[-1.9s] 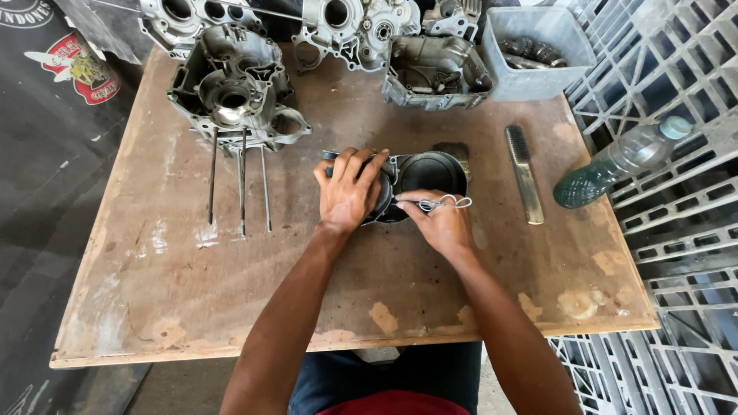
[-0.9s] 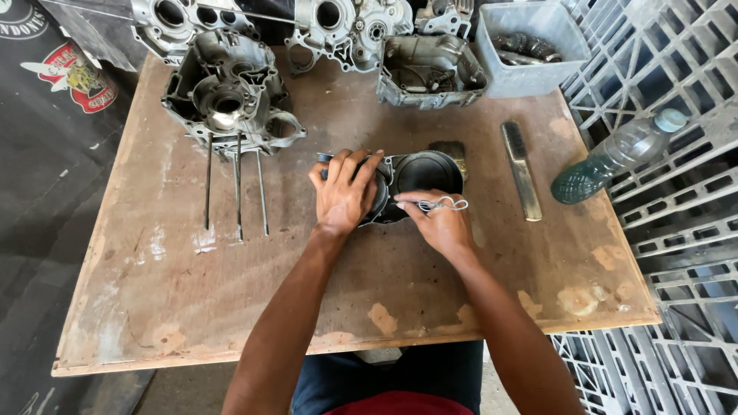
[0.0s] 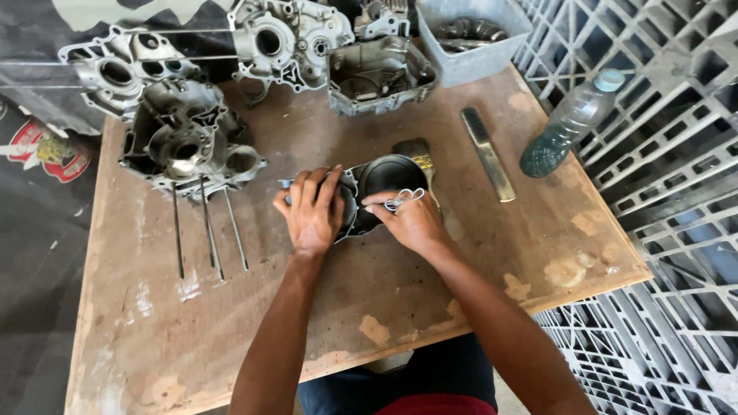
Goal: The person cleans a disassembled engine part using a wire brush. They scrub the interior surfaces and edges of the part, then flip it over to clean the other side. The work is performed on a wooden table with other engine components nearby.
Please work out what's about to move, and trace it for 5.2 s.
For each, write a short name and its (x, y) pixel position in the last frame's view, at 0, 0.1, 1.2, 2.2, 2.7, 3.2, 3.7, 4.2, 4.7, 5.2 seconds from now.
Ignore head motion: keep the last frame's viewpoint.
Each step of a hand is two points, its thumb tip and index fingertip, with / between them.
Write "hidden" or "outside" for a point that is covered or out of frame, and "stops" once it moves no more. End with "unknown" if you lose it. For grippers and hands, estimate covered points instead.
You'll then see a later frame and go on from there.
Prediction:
twisted metal wire tool: (397, 202) (396, 203) (404, 194) (403, 197) (403, 197) (402, 195) (402, 196) (401, 197) (406, 197) (415, 185)
right hand: (374, 207)/(365, 200) (370, 207)/(363, 199) (376, 192)/(373, 183) (371, 195)/(368, 188) (370, 194)/(365, 185) (371, 196)/(366, 189) (371, 195)/(365, 187) (371, 196)/(367, 189) (377, 198)/(369, 190) (394, 187)/(377, 190)

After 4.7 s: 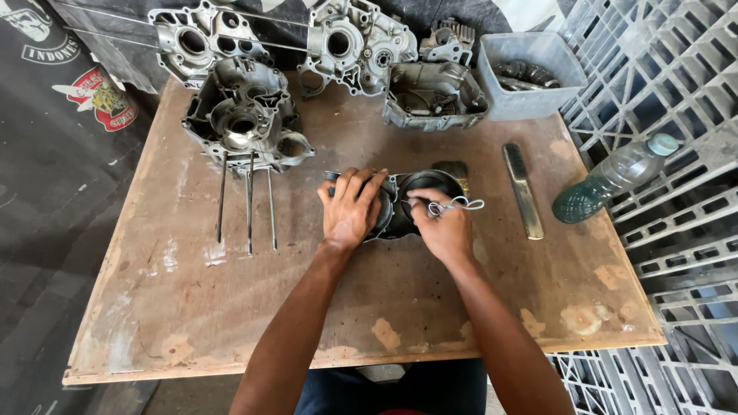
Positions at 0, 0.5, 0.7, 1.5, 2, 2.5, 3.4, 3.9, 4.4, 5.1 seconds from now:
twisted metal wire tool: (444, 206) (456, 197) (459, 197) (444, 214) (440, 217) (449, 211) (444, 210) stops
right hand: (415, 203)/(409, 194) (435, 195)/(417, 196) (433, 195)/(420, 201) (421, 205)/(414, 196) (419, 203)/(410, 194) (428, 193)/(420, 179) (428, 190)/(422, 177) (418, 188)/(413, 175) (417, 190)/(409, 180) (425, 185)/(418, 173)

